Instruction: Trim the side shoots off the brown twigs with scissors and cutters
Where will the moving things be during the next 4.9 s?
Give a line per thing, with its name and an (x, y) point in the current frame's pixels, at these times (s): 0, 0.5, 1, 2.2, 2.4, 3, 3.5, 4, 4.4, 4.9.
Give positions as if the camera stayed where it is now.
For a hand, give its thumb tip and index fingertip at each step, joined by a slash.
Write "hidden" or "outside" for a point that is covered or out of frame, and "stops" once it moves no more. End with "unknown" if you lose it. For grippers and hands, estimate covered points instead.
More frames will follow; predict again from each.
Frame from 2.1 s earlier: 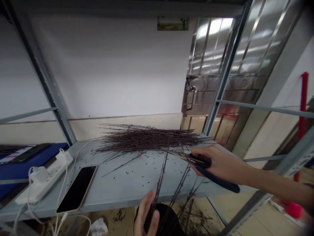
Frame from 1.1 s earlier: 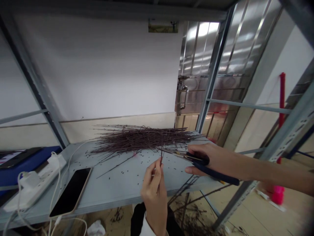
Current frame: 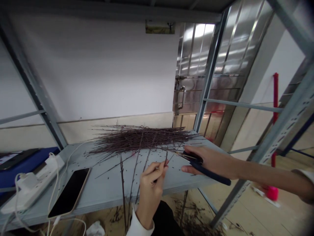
yellow-handled cutters: hidden hidden hidden (206, 160) (206, 160) (203, 162) (219, 156) (211, 160) (203, 162) (204, 163)
branched brown twig: (159, 172) (159, 169) (163, 172) (158, 163) (158, 164) (160, 166) (157, 165) (163, 165) (166, 167) (170, 171)
left hand: (166, 168)/(174, 167) (167, 168)/(170, 172) (169, 172)/(172, 178) (160, 160)/(162, 161) (162, 160)/(159, 159) (163, 165)/(161, 164) (159, 165)/(158, 164) (164, 164)/(167, 162) (167, 166)/(171, 164) (172, 170)/(178, 168)
right hand: (181, 167)/(191, 163) (185, 165)/(202, 161) (185, 174)/(192, 163) (188, 176)/(189, 174) (188, 161)/(186, 159) (200, 166)/(200, 161) (215, 160)/(217, 157) (209, 172)/(205, 160) (201, 173)/(198, 164) (201, 173)/(198, 165)

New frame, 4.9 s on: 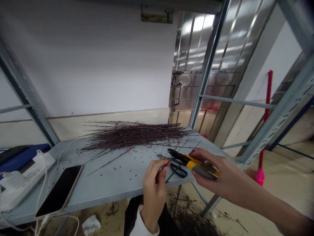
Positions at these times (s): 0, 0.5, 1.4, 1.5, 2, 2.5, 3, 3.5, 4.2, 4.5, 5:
yellow-handled cutters: (193, 163) (188, 162) (191, 181) (192, 184) (183, 164) (188, 163) (182, 173) (184, 187) (184, 165) (185, 165) (186, 185)
branched brown twig: (162, 168) (165, 171) (161, 165) (161, 166) (159, 164) (163, 170) (158, 165) (157, 163) (160, 167) (161, 170) (160, 172)
left hand: (164, 168)/(170, 165) (170, 167)/(172, 169) (165, 163)/(168, 166) (165, 163)/(168, 166) (163, 162)/(166, 162) (167, 166)/(170, 169) (157, 166)/(163, 164) (158, 163)/(163, 165) (162, 166)/(166, 170) (165, 168)/(167, 170) (166, 172)/(167, 176)
right hand: (193, 170)/(190, 162) (188, 164)/(189, 161) (181, 179)/(178, 179) (183, 180)/(179, 184) (179, 168)/(178, 164) (187, 160)/(184, 154) (177, 185)/(179, 180) (185, 197)/(183, 192) (184, 168)/(180, 160) (187, 167)/(181, 159) (188, 191)/(183, 188)

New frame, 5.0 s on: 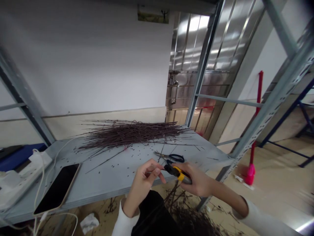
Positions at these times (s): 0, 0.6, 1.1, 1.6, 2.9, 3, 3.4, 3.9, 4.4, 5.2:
yellow-handled cutters: (179, 174) (176, 167) (176, 165) (186, 182) (211, 137) (211, 136) (192, 152) (189, 151) (187, 150) (189, 153)
branched brown twig: (156, 167) (156, 167) (158, 165) (156, 165) (142, 162) (141, 160) (141, 158) (148, 159) (145, 160) (147, 167)
left hand: (162, 166)/(163, 171) (161, 162)/(162, 165) (160, 163)/(163, 160) (158, 163)/(161, 163) (145, 158)/(148, 157) (143, 158)/(148, 160) (144, 156)/(148, 156) (149, 157)/(147, 161) (143, 158)/(147, 162) (149, 156)/(149, 165)
right hand: (183, 184)/(178, 181) (180, 178)/(178, 174) (176, 171)/(173, 165) (185, 193)/(181, 183) unknown

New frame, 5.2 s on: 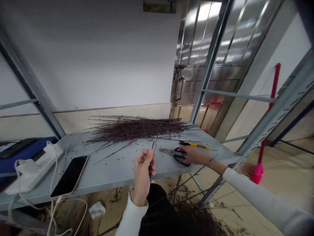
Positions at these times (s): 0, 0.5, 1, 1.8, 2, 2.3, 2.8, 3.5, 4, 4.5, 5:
dark blue-handled scissors: (178, 155) (236, 112) hidden (166, 153) (167, 151) (163, 148) (157, 134) (165, 148) (163, 159) (168, 160) (172, 163)
branched brown twig: (151, 159) (147, 159) (148, 160) (140, 164) (138, 163) (136, 164) (150, 158) (154, 158) (153, 159) (153, 161) (154, 162)
left hand: (153, 149)/(152, 158) (148, 146)/(146, 150) (148, 145)/(145, 148) (140, 147)/(140, 148) (137, 146)/(138, 147) (139, 153)/(137, 143) (153, 158)/(156, 156) (157, 158)/(159, 156) (156, 157)/(159, 155) (154, 161)/(159, 158) (154, 165)/(161, 160)
right hand: (182, 159)/(179, 153) (222, 112)/(225, 113) (163, 158)/(172, 157) (159, 152)/(166, 151) (160, 151)/(167, 151) (156, 150)/(165, 148) (150, 142)/(159, 137) (164, 150)/(168, 151) (172, 169)/(174, 164) (169, 170)/(176, 162) (169, 168)/(180, 163)

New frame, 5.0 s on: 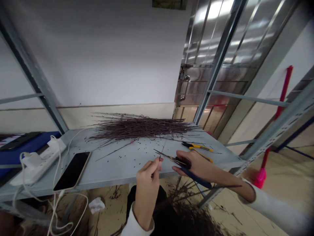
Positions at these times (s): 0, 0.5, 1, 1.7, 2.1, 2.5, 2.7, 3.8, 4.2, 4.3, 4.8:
dark blue-handled scissors: (183, 164) (185, 165) (186, 163) (184, 163) (179, 161) (180, 160) (181, 160) (179, 155) stops
yellow-handled cutters: (196, 147) (196, 147) (196, 147) (196, 147) (196, 147) (196, 147) (196, 147) (196, 147) (200, 149) (202, 148) (220, 127)
left hand: (158, 165)/(165, 160) (162, 163)/(170, 164) (164, 165)/(171, 168) (156, 168)/(163, 158) (156, 168)/(162, 160) (156, 167)/(164, 160) (156, 165)/(164, 160) (153, 164)/(162, 157) (156, 168)/(164, 159) stops
right hand: (173, 169)/(184, 164) (174, 171)/(181, 163) (177, 169)/(185, 162) (172, 169)/(183, 164) (168, 167)/(178, 160) (171, 169)/(182, 161) (171, 168)/(181, 161) (191, 154)/(189, 146) (200, 156)/(198, 148) (202, 155)/(200, 147) (220, 121)/(212, 125)

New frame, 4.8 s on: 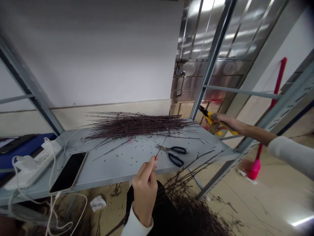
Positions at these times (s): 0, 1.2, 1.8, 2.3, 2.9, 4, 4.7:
yellow-handled cutters: (214, 122) (176, 160) (176, 160) (176, 160) (177, 162) (174, 165) (175, 162)
branched brown twig: (156, 158) (159, 158) (159, 159) (160, 159) (160, 161) (159, 163) (160, 164)
left hand: (152, 166)/(159, 156) (155, 166)/(162, 156) (153, 167)/(163, 159) (153, 168)/(163, 160) (155, 170)/(164, 162) (157, 164)/(165, 170) (160, 163)/(165, 170)
right hand: (214, 116)/(206, 120) (179, 168)/(173, 160) (178, 170)/(171, 161) (178, 170)/(171, 160) (181, 172)/(172, 163) (175, 175)/(170, 168) (177, 170)/(170, 162)

